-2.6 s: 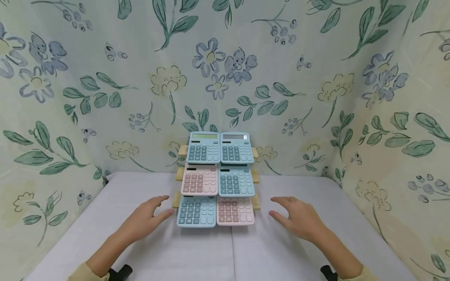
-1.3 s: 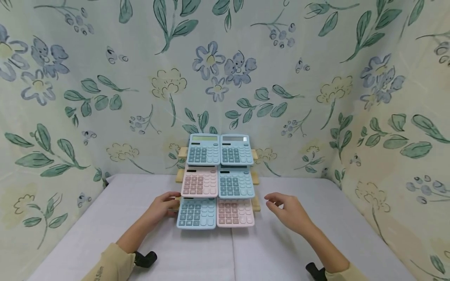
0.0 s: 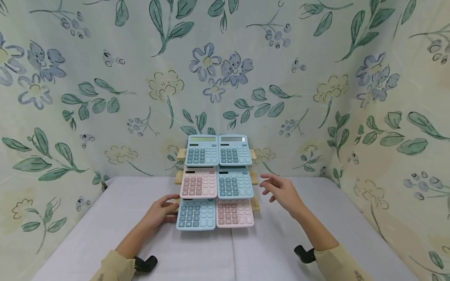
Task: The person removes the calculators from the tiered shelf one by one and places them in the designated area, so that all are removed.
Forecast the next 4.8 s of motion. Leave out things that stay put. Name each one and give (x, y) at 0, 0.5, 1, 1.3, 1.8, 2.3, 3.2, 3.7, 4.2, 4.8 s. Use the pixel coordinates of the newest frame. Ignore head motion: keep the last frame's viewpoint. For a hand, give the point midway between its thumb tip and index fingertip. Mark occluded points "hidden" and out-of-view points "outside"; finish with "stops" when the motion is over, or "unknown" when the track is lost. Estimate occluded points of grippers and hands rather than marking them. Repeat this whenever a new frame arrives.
right hand: (265, 181) (262, 168) (261, 161) (259, 159) (255, 158) stops

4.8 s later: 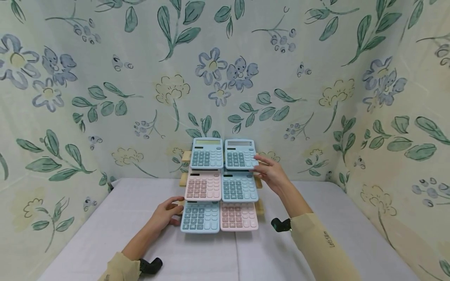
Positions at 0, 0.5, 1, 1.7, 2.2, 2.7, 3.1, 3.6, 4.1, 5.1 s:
light blue calculator with gray display: (241, 155) (245, 155) (250, 154) (262, 155) (274, 158) (284, 160) (291, 166) (300, 171) (304, 178) (307, 189)
right hand: (258, 161) (261, 162) (267, 162) (281, 164) (292, 167) (303, 169) (311, 174) (318, 179) (324, 186) (327, 197)

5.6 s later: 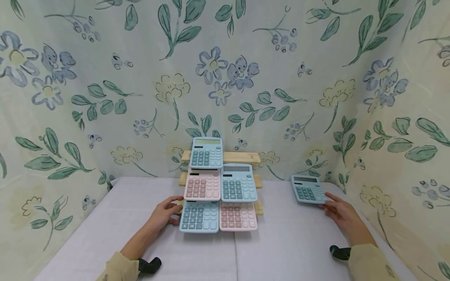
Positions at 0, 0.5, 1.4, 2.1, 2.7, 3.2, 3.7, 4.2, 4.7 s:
right hand: (332, 199) (332, 200) (330, 199) (329, 198) (332, 195) (324, 186) (309, 178) (298, 173) (287, 169)

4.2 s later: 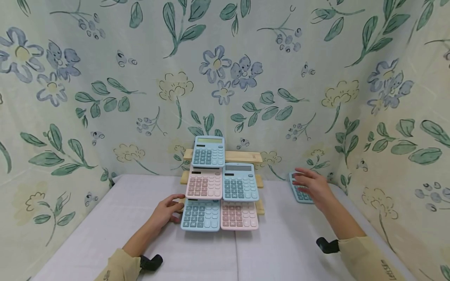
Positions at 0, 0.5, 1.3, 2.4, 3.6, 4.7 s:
right hand: (300, 173) (289, 169) (267, 167) (239, 162) (229, 162) (223, 161)

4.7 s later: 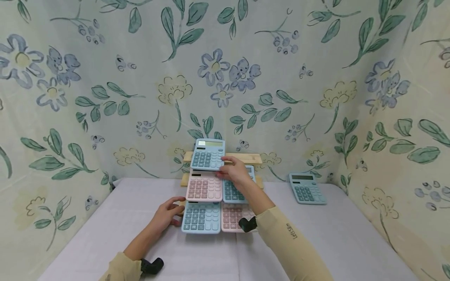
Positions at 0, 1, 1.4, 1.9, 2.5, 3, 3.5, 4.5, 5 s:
light blue calculator with green display: (208, 155) (208, 155) (210, 156) (213, 156) (216, 156) (223, 153) (238, 149) (268, 154) (279, 160)
right hand: (223, 163) (223, 164) (225, 163) (229, 164) (232, 163) (240, 160) (256, 157) (285, 163) (298, 169)

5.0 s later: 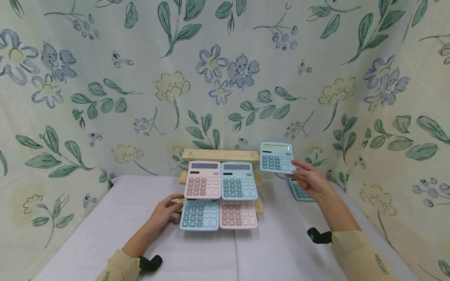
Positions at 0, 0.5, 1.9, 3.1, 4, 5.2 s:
light blue calculator with green display: (278, 158) (280, 167) (277, 185) stops
right hand: (297, 166) (299, 175) (294, 192) (296, 193) (300, 198) (295, 199)

